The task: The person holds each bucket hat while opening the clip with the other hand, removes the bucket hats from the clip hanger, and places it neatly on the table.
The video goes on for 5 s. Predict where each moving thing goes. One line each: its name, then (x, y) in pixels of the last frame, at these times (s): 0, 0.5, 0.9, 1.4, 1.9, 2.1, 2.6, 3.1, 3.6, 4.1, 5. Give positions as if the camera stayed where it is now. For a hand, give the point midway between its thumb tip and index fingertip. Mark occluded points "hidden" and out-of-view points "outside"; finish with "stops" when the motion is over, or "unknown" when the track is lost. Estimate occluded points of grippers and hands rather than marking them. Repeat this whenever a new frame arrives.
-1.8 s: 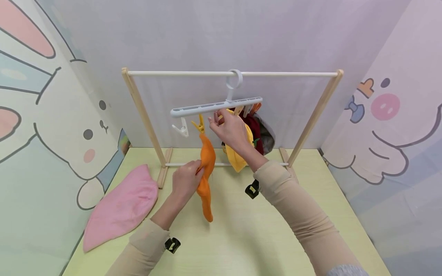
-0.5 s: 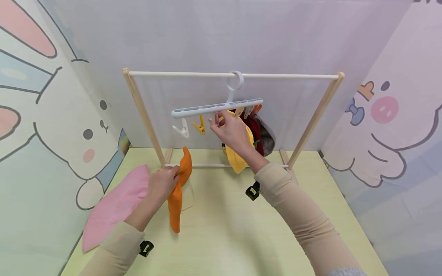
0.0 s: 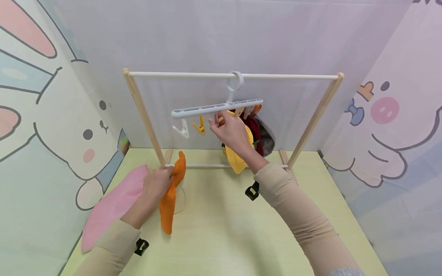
orange bucket hat: (171, 192) (170, 194) (176, 199) (182, 201) (180, 198) (179, 198) (175, 198) stops
left hand: (168, 177) (167, 175) (175, 180) (182, 185) (186, 190) (186, 191) (185, 195) (189, 200) (192, 202) (194, 202) (193, 206)

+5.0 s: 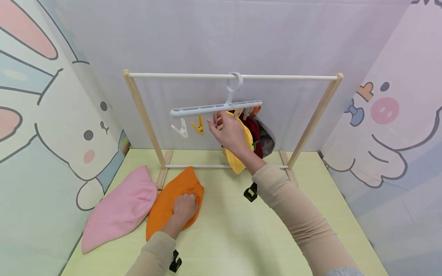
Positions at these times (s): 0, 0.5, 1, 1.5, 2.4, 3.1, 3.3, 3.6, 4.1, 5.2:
left hand: (193, 207) (192, 208) (192, 209) (192, 208) (196, 203) (205, 189) (208, 183) (212, 176) (220, 166) (233, 152)
right hand: (212, 122) (210, 122) (209, 120) (213, 120) (225, 123) (235, 126) (237, 127) (240, 130) (242, 135) (245, 139)

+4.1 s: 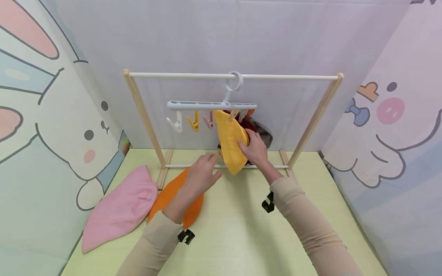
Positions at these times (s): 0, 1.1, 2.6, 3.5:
yellow bucket hat: (232, 143) (234, 144) (239, 150) (237, 158)
left hand: (220, 166) (233, 152) (236, 138) (236, 127)
right hand: (243, 135) (245, 139) (251, 142) (247, 148)

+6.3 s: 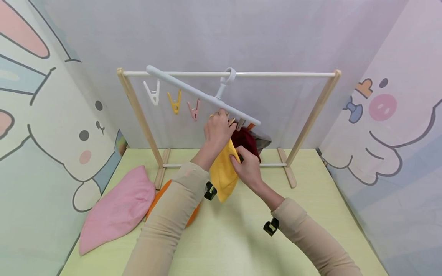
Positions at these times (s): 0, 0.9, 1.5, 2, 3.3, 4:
yellow bucket hat: (224, 166) (223, 168) (224, 169) (224, 169) (225, 171) (224, 182)
right hand: (232, 157) (231, 158) (231, 158) (231, 157) (233, 158) (230, 166)

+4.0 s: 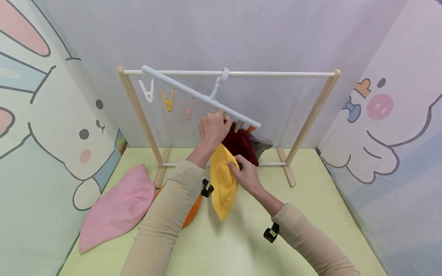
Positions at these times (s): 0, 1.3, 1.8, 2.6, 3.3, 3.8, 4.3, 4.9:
yellow bucket hat: (224, 180) (222, 192) (224, 193) (224, 195) stops
right hand: (230, 165) (227, 176) (233, 179) (238, 182) (243, 185) stops

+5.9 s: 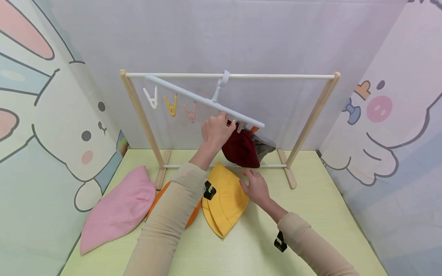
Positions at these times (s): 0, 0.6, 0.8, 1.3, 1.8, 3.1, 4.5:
dark red bucket hat: (240, 148) (240, 148) (240, 148) (240, 148) (240, 148) (240, 147) (247, 155)
right hand: (242, 179) (242, 170) (244, 167) (250, 159) (254, 153) (250, 148) (262, 146)

